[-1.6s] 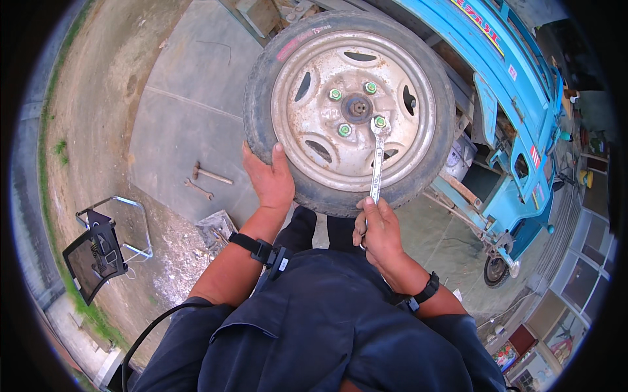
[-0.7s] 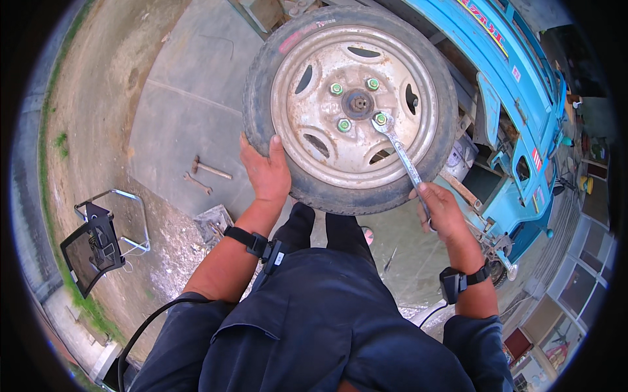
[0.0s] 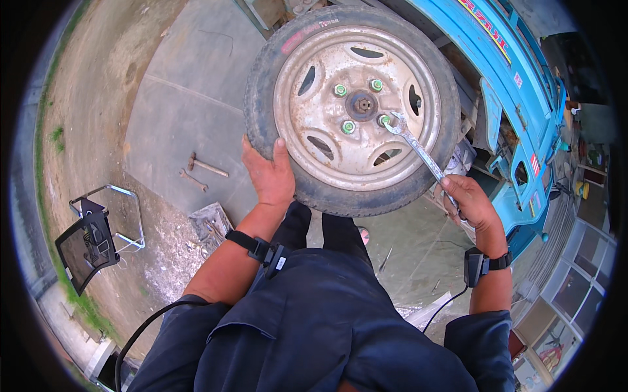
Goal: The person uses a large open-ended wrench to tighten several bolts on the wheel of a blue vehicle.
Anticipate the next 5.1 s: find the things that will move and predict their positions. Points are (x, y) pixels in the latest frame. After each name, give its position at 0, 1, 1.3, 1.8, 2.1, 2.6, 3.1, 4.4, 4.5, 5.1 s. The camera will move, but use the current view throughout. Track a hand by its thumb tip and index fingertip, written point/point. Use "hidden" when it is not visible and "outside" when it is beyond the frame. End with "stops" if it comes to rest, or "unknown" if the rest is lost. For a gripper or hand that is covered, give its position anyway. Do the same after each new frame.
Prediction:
large silver combination wrench: (426, 160) (411, 169) (428, 155) (401, 168) (397, 173) (426, 156) (426, 153) (394, 168) (395, 167) (399, 187)
right hand: (444, 180)/(440, 197) (425, 198)/(417, 213) (449, 169)/(446, 186) (410, 196)/(402, 204) (403, 204)/(389, 217) (448, 174)/(446, 192) (447, 164)/(447, 182) (402, 197)/(391, 211) (405, 196)/(393, 211) (404, 222)/(393, 229)

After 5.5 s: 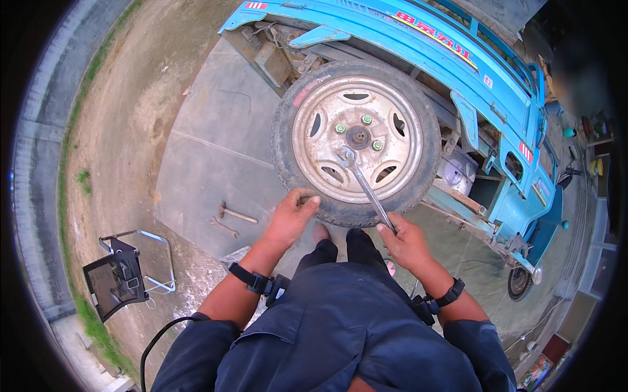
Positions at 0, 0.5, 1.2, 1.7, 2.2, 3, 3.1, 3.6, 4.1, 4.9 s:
large silver combination wrench: (369, 193) (302, 179) (310, 174) (331, 179) (339, 173) (290, 155) (286, 144) (318, 98) (376, 137) (296, 167)
green lug nut: (339, 128) (339, 128) (339, 128) (339, 128) (339, 130) (335, 134) (335, 135) (332, 141) (338, 130) (335, 133)
left hand: (316, 199)/(310, 194) (323, 190)/(328, 187) (303, 208)/(302, 208) (331, 201)/(331, 207) (345, 195)/(346, 201) (258, 167)/(258, 170) (248, 144)/(248, 149) (315, 51)/(300, 49) (439, 161)/(428, 153) (265, 197)/(260, 180)
right hand: (379, 227)/(379, 220) (345, 216)/(348, 185) (412, 148)/(431, 127) (413, 147)/(431, 124) (414, 145)/(431, 123) (414, 141)/(428, 118) (414, 140)/(428, 117) (413, 142)/(426, 117) (412, 141)/(424, 117) (413, 147)/(430, 122)

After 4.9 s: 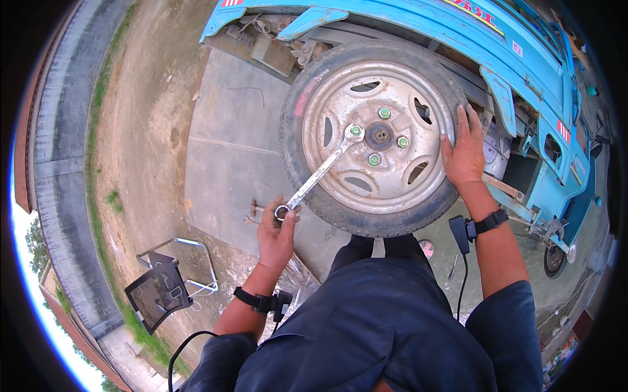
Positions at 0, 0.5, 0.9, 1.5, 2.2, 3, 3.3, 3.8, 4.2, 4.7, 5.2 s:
large silver combination wrench: (318, 175) (289, 137) (293, 112) (302, 110) (299, 169) (334, 189) (325, 197) (330, 188) (331, 183) (331, 191) (323, 180)
wheel with silver rim and worn tire: (378, 136) (372, 138) (375, 138) (376, 140) (382, 138) (383, 129) (377, 129) (378, 131) (382, 131) (386, 135) (393, 144)
green lug nut: (356, 130) (344, 132) (343, 137) (351, 139) (363, 147) (363, 147) (363, 147) (365, 151) (366, 150) (366, 153) (368, 155)
left hand: (289, 213)/(281, 195) (223, 112)/(224, 113) (239, 56)/(242, 62) (270, 53)/(269, 58) (259, 174)/(263, 178) (323, 226)/(323, 218) (309, 230)/(302, 221) (310, 218)/(305, 212) (283, 200)/(288, 203) (266, 212)/(274, 203) (240, 183)/(248, 173)
right hand: (446, 137)/(462, 107) (443, 137)/(471, 111) (444, 144)/(474, 117) (444, 133)/(468, 103) (453, 135)/(476, 103) (451, 148)/(478, 133) (448, 135)/(474, 116) (449, 130)/(474, 109) (451, 128)/(474, 105) (455, 134)/(476, 108) (463, 143)/(482, 117)

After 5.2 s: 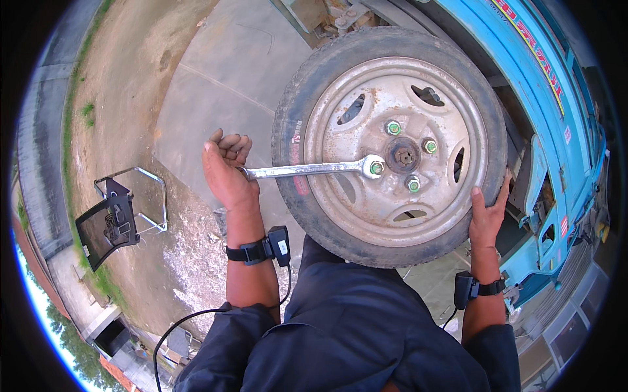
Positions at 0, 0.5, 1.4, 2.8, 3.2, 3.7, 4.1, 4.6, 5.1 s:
large silver combination wrench: (308, 170) (295, 164) (304, 203) (331, 198) (326, 191) (319, 211) (317, 195) (303, 178) (309, 169)
wheel with silver rim and worn tire: (400, 155) (400, 139) (394, 135) (396, 135) (396, 135) (403, 144) (407, 139) (403, 153) (407, 136)
left hand: (207, 145)/(221, 133) (268, 146)/(270, 155) (276, 236)/(269, 225) (302, 231)/(300, 218) (259, 206)/(264, 195) (247, 216)/(255, 202) (234, 198)/(247, 182) (207, 163)/(224, 148) (238, 149)/(249, 142)
right hand: (476, 190)/(505, 173) (476, 176)/(505, 161) (474, 166)/(502, 149) (474, 164)/(504, 146) (475, 166)/(505, 147) (483, 175)/(508, 154) (483, 169)/(508, 152) (471, 199)/(499, 183) (475, 184)/(502, 172)

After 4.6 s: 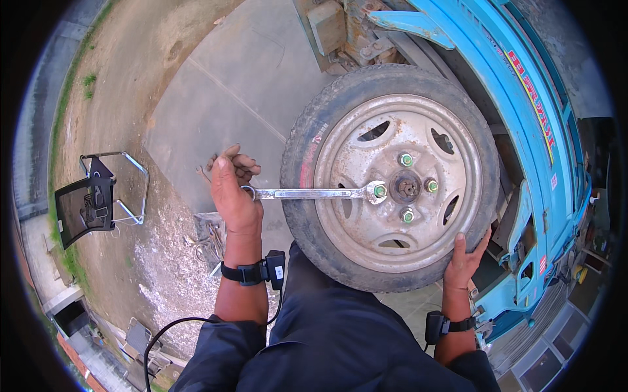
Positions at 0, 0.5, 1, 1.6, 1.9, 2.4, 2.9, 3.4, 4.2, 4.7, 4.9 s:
large silver combination wrench: (312, 194) (318, 186) (326, 201) (339, 232) (346, 232) (370, 240) (371, 242) (392, 249) (391, 253) (387, 250) (387, 250)
wheel with silver rim and worn tire: (403, 186) (408, 176) (409, 175) (407, 172) (406, 172) (404, 170) (407, 176) (416, 176) stops
green lug nut: (380, 191) (385, 185) (386, 189) (385, 187) (385, 187) (384, 186) (386, 190) (393, 197) (390, 203) stops
left hand: (219, 160)/(237, 147) (253, 152)/(264, 148) (287, 211)/(283, 212) (304, 262)/(307, 261) (319, 269)/(322, 267) (368, 276)/(367, 278) (369, 278)/(370, 281) (397, 283)/(389, 299) (382, 298)/(369, 313) (383, 290)/(369, 305) (385, 290)/(371, 306)
right hand: (461, 236)/(488, 224) (466, 223)/(491, 215) (470, 215)/(495, 205) (466, 213)/(494, 202) (469, 211)/(494, 201) (466, 208)/(496, 198) (449, 231)/(484, 237) (452, 228)/(477, 246) (468, 229)/(481, 244) (465, 224)/(484, 241) (464, 223)/(487, 242)

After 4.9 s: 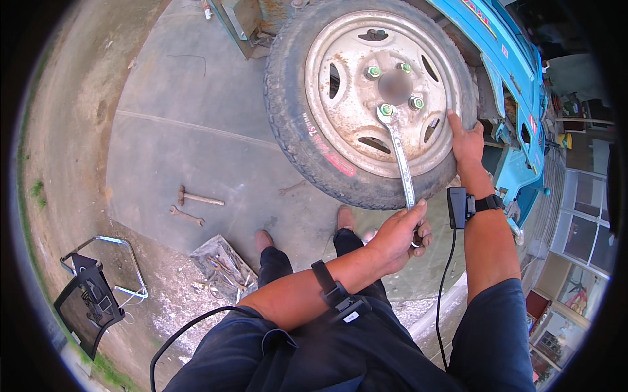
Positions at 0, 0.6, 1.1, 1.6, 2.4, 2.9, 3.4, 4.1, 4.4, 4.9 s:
large silver combination wrench: (401, 162) (401, 162) (403, 161) (417, 165) (390, 167) (420, 167) (450, 168) (457, 159) (448, 148) (458, 132)
left hand: (423, 200)/(420, 223) (419, 196)/(419, 218) (426, 198)/(422, 222) (438, 208)/(436, 230) (402, 194)/(397, 220) (425, 194)/(423, 219) (454, 202)/(449, 224) (299, 62)/(284, 39) (311, 60)/(287, 27) (309, 60)/(286, 26)
right hand: (449, 112)/(475, 123) (448, 111)/(473, 121) (448, 108)/(474, 117) (458, 113)/(481, 122) (439, 113)/(466, 123) (441, 113)/(471, 115) (465, 175)/(465, 158) (460, 175)/(462, 171) (449, 160)/(455, 154) (459, 141)/(462, 136)

